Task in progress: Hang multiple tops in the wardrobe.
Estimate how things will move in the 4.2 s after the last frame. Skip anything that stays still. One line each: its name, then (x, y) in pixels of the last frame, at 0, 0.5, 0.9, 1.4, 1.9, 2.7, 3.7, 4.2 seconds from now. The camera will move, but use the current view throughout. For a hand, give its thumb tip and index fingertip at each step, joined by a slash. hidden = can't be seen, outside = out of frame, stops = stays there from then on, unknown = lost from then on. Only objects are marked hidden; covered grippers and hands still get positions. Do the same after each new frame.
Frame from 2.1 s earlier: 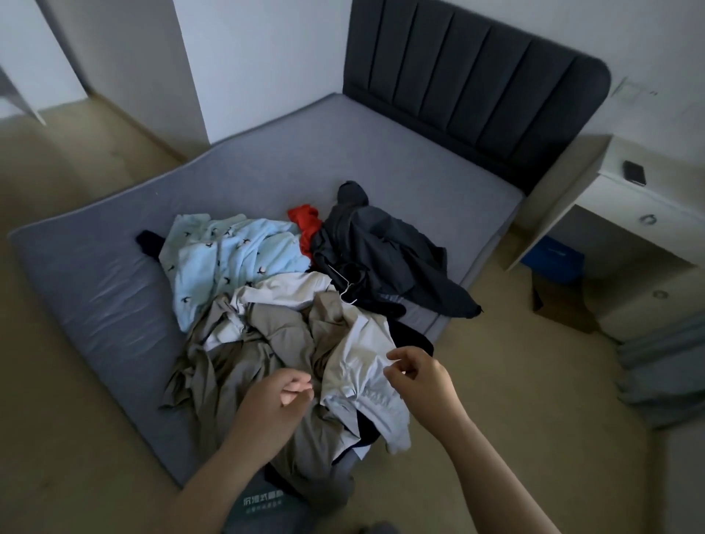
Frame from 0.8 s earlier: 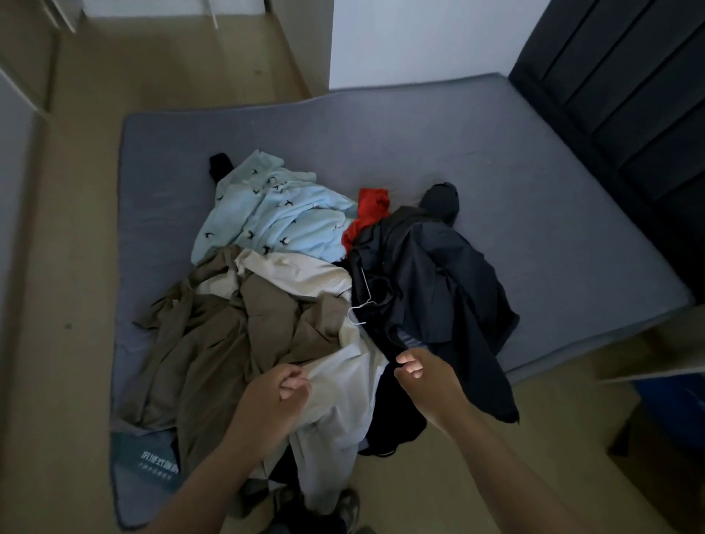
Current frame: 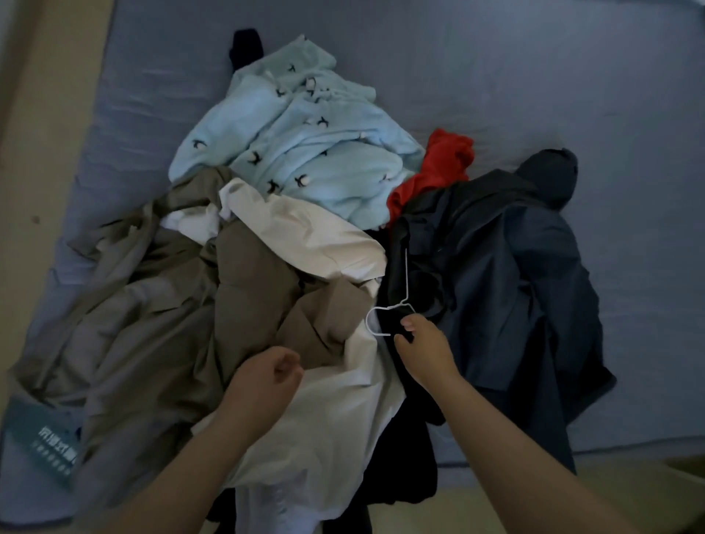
dark navy jacket on a white hanger: (507, 286) (507, 286) (502, 290) (488, 301) (485, 303) (489, 305) (441, 322) (400, 327)
khaki zip jacket on a white hanger: (176, 319) (176, 319) (176, 319) (176, 319) (192, 312) (193, 314) (160, 327) (154, 337)
left hand: (298, 367)/(299, 355) (329, 362)/(322, 346) (321, 362)/(313, 345) (303, 335)/(257, 303) (269, 318)/(218, 312) (274, 325)/(276, 336) (168, 380)/(145, 373) (259, 363)/(234, 336)
right hand: (399, 334)/(403, 320) (392, 320)/(412, 300) (411, 316)/(424, 324) (389, 307)/(397, 325) (384, 308)/(380, 316) (406, 310)/(399, 326) (313, 350)/(320, 324) (302, 348)/(319, 328)

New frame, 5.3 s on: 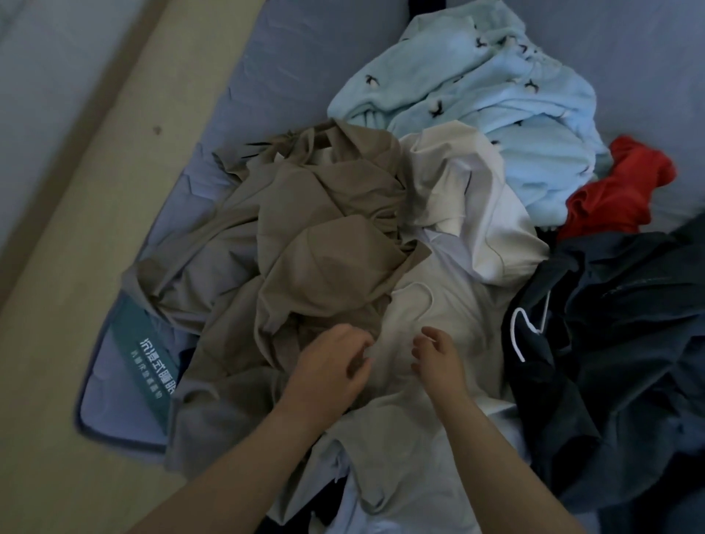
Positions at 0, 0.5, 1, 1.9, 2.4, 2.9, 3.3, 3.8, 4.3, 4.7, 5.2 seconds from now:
dark navy jacket on a white hanger: (622, 358) (622, 358) (622, 358) (689, 372) outside hidden hidden hidden hidden hidden hidden
khaki zip jacket on a white hanger: (275, 275) (287, 269) (285, 274) (311, 286) (349, 310) hidden hidden hidden hidden hidden hidden
left hand: (372, 356)/(369, 343) (304, 342)/(299, 341) (373, 358)/(365, 348) (385, 371)/(400, 354) (442, 331)/(421, 352) outside unknown
right hand: (416, 338)/(417, 329) (412, 345)/(414, 334) (434, 355)/(431, 342) (541, 395)/(559, 372) (591, 370)/(578, 369) unknown

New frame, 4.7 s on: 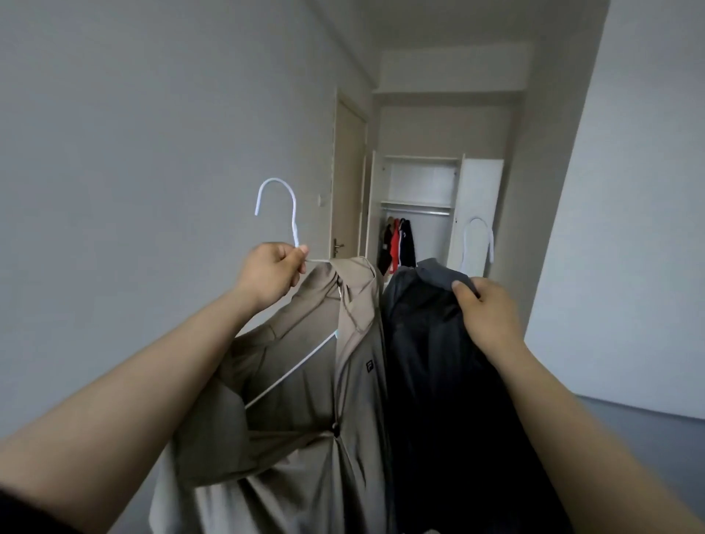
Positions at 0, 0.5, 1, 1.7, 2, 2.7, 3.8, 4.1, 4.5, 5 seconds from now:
dark navy jacket on a white hanger: (457, 407) (260, 372) (215, 333) (235, 300) (259, 293) (300, 271) (349, 256) (356, 249) (370, 240) (386, 230)
khaki zip jacket on a white hanger: (297, 402) (67, 372) (58, 332) (139, 284) (176, 275) (252, 261) (314, 245) (324, 239) (340, 231) (359, 226)
left hand: (302, 244)/(301, 273) (118, 231)/(108, 259) (106, 229)/(99, 251) (166, 220)/(162, 235) (202, 222)/(199, 235) (271, 221)/(270, 230) (328, 218)/(326, 226) (336, 216)/(335, 222) (352, 212)/(350, 217) (367, 209)/(366, 214)
right hand: (457, 280)/(458, 302) (283, 257)/(278, 277) (233, 242)/(231, 257) (244, 235)/(242, 247) (271, 237)/(267, 246) (309, 229)/(309, 237) (360, 226)/(359, 232) (366, 221)/(365, 227) (378, 214)/(378, 219) (392, 209)/(393, 213)

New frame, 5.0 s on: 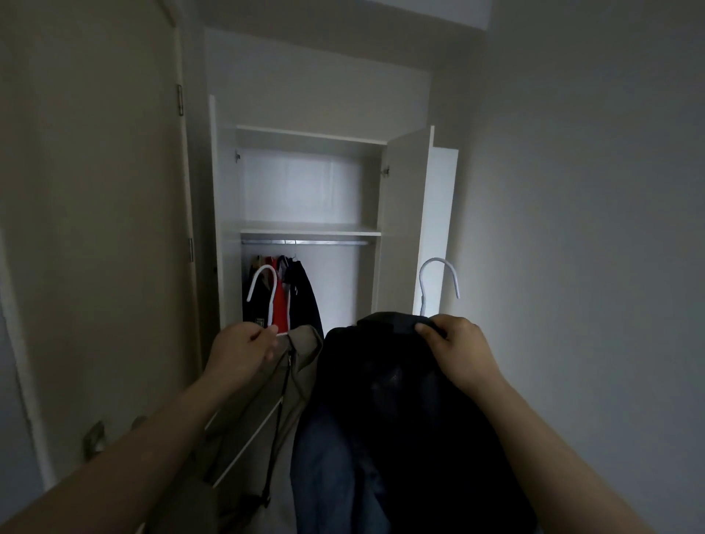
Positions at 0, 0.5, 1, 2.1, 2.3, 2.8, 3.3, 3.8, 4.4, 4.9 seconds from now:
dark navy jacket on a white hanger: (397, 429) (352, 318) (348, 276) (338, 259) (333, 251) (310, 240) (306, 227) (293, 246) (305, 238) (304, 250)
khaki zip jacket on a white hanger: (248, 446) (265, 330) (287, 285) (292, 279) (287, 274) (264, 265) (271, 252) (277, 246) stops
left hand: (274, 326)/(274, 354) (285, 267)/(285, 283) (296, 244)/(297, 256) (288, 250)/(287, 260) (282, 243)/(283, 252) (259, 238)/(262, 246) (262, 223)/(264, 232) (266, 223)/(274, 229) (270, 222)/(273, 231) (272, 225)/(274, 234)
right hand: (420, 324)/(429, 347) (364, 257)/(366, 268) (355, 232)/(359, 241) (334, 230)/(338, 235) (328, 218)/(331, 225) (305, 202)/(311, 209) (311, 184)/(311, 190) (310, 219)/(310, 223) (304, 210)/(303, 208) (304, 226)/(304, 226)

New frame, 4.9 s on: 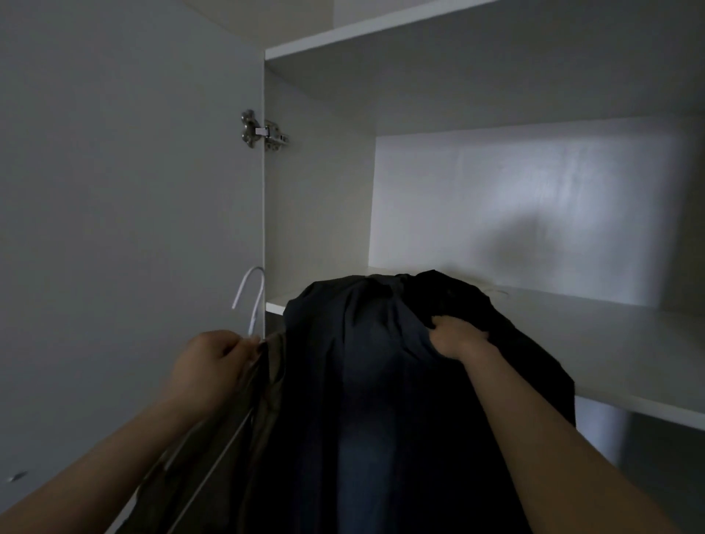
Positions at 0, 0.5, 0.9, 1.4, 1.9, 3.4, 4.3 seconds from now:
dark navy jacket on a white hanger: (402, 402) (410, 416) (437, 423) (480, 414) (497, 407) (402, 332) (344, 360)
khaki zip jacket on a white hanger: (209, 457) outside outside (335, 522) (341, 447) outside (415, 515)
left hand: (251, 331)/(239, 369) (224, 395)/(212, 435) (278, 421)/(262, 465) (359, 378)/(348, 412) (375, 324)/(364, 346) (382, 363)/(381, 344) (393, 342)/(393, 337)
right hand: (416, 324)/(428, 318) (423, 327)/(427, 318) (411, 341)/(417, 305) (429, 347)/(435, 317) (433, 343)/(440, 317) (544, 416)/(532, 423) (525, 421)/(513, 420)

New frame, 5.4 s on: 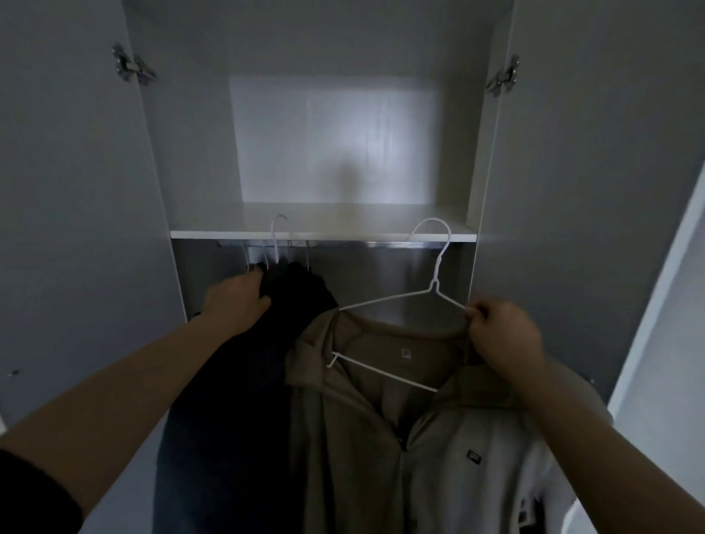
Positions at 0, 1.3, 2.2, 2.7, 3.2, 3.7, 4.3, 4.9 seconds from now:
dark navy jacket on a white hanger: (242, 396) (291, 528) (261, 445) (286, 423) (287, 403) (306, 385) (315, 368) (309, 379)
khaki zip jacket on a white hanger: (413, 435) (436, 516) (363, 453) (372, 404) (371, 379) (367, 347) (360, 331) (354, 337)
left hand: (266, 294)/(256, 284) (280, 379)/(258, 424) (283, 367)/(263, 385) (294, 352)/(281, 370) (305, 338)/(289, 349) (307, 333)/(296, 343) (303, 330)/(293, 342) (304, 344)/(293, 355)
right hand: (472, 310)/(465, 313) (440, 404)/(434, 417) (389, 363)/(382, 378) (373, 329)/(367, 336) (363, 310)/(363, 316) (352, 286)/(349, 291) (339, 276)/(337, 284) (340, 292)/(341, 295)

